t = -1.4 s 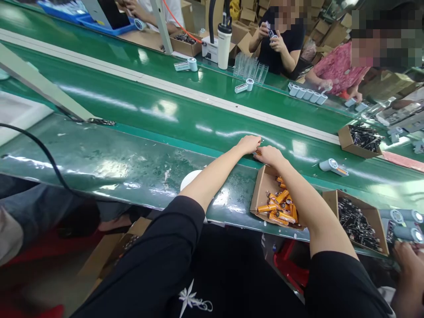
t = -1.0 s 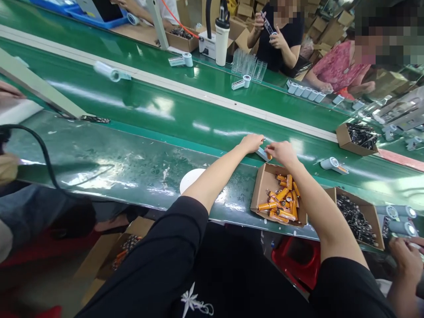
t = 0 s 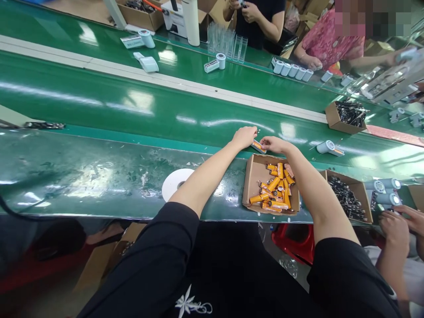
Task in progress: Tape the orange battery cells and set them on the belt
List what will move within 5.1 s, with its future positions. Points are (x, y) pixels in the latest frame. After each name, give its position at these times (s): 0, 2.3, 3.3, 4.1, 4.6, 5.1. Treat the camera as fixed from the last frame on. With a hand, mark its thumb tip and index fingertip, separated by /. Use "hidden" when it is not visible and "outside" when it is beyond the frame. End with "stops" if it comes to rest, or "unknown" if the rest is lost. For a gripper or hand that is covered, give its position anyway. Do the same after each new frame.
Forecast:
white tape roll: (178, 185) (178, 185) (175, 195) (223, 192) (231, 195) (235, 200)
light blue handheld fan housing: (255, 144) (278, 140) stops
light blue handheld fan housing: (147, 63) (167, 78) (215, 160) stops
orange battery cell: (259, 147) (289, 140) stops
orange battery cell: hidden hidden hidden (254, 200) (264, 200) (279, 190)
left hand: (255, 135)/(255, 135) (168, 92)/(160, 78) (176, 213)/(180, 198) (214, 207)/(224, 197) (217, 206)/(236, 200) (235, 213)/(245, 203)
right hand: (262, 148)/(259, 146) (255, 193)/(250, 198) (235, 224)/(231, 209) (257, 201)/(252, 199) (263, 199)/(262, 187) (280, 193)/(288, 179)

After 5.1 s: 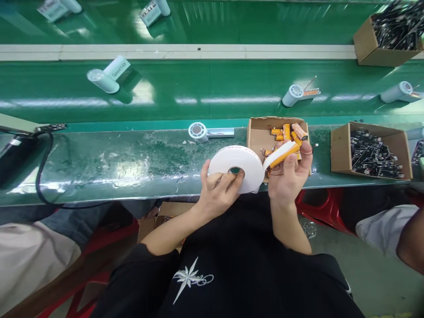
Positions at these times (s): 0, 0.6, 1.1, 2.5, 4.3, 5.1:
white tape roll: (235, 171) (170, 174) (176, 175) hidden (217, 155) (211, 151)
light blue handheld fan housing: (206, 132) (206, 132) (218, 132) (237, 96) (268, 88) (268, 88)
orange battery cell: (284, 155) (350, 166) (399, 178) (246, 98) (287, 81) (287, 81)
left hand: (238, 185)/(246, 173) (180, 192)/(182, 178) (201, 135)/(215, 134) (242, 93)/(241, 95) (219, 178)/(227, 164) (219, 162)/(211, 153)
right hand: (284, 157)/(295, 140) (346, 167)/(371, 160) (338, 179)/(355, 168) (246, 113)/(241, 98) (234, 202)/(236, 192) (288, 139)/(295, 133)

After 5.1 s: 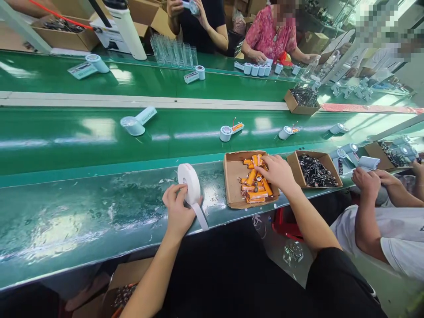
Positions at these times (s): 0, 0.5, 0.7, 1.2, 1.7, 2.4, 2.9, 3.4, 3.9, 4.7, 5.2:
white tape roll: (189, 185) (197, 187) (212, 195) (220, 198) (221, 198) (229, 214) (180, 201) stops
light blue handheld fan housing: (136, 123) (136, 123) (136, 123) (136, 123) (136, 123) (136, 123) (136, 123) (136, 123) (136, 123) (190, 120) (214, 125)
orange battery cell: (262, 164) (260, 169) (256, 191) (248, 206) (248, 189) (256, 182) (246, 207) (224, 235) (220, 243) (260, 230) hidden
left hand: (199, 194)/(190, 187) (203, 200)/(200, 189) (205, 210)/(214, 199) (211, 209)/(224, 201) (216, 213)/(227, 199) (229, 226)/(241, 215) (202, 223)/(199, 204) (219, 230)/(228, 231) (226, 223)/(231, 223) (190, 116)/(182, 113) (213, 133)/(218, 132)
right hand: (257, 166)/(260, 160) (272, 169)/(271, 161) (257, 187)/(257, 180) (239, 200)/(244, 192) (244, 195)/(246, 179) (256, 183)/(263, 173) (242, 213)/(246, 198) (221, 244)/(219, 227) (217, 255)/(220, 249) (263, 237)/(254, 215) unknown

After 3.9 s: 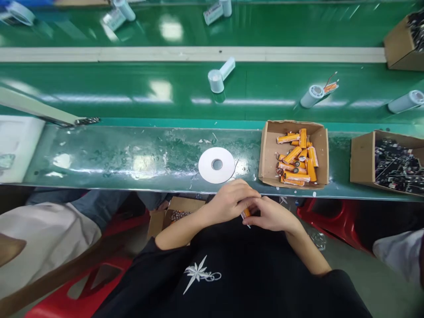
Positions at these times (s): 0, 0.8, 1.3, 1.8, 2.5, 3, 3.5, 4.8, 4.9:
light blue handheld fan housing: (219, 77) (232, 78) (266, 84) (263, 106) (273, 106) (284, 106) (291, 96) (301, 91) (300, 92)
orange battery cell: (246, 213) (309, 219) hidden hidden (279, 101) (291, 98) (303, 95) (310, 102) (310, 102)
left hand: (256, 198)/(261, 199) (235, 72)/(226, 69) (257, 96)/(263, 97) (269, 107)/(268, 110) (272, 104)/(274, 108) (285, 106)/(279, 108) (293, 95)/(285, 100) (211, 109)/(210, 99) (204, 111)/(203, 102)
right hand: (242, 221)/(244, 217) (295, 225)/(287, 198) unknown

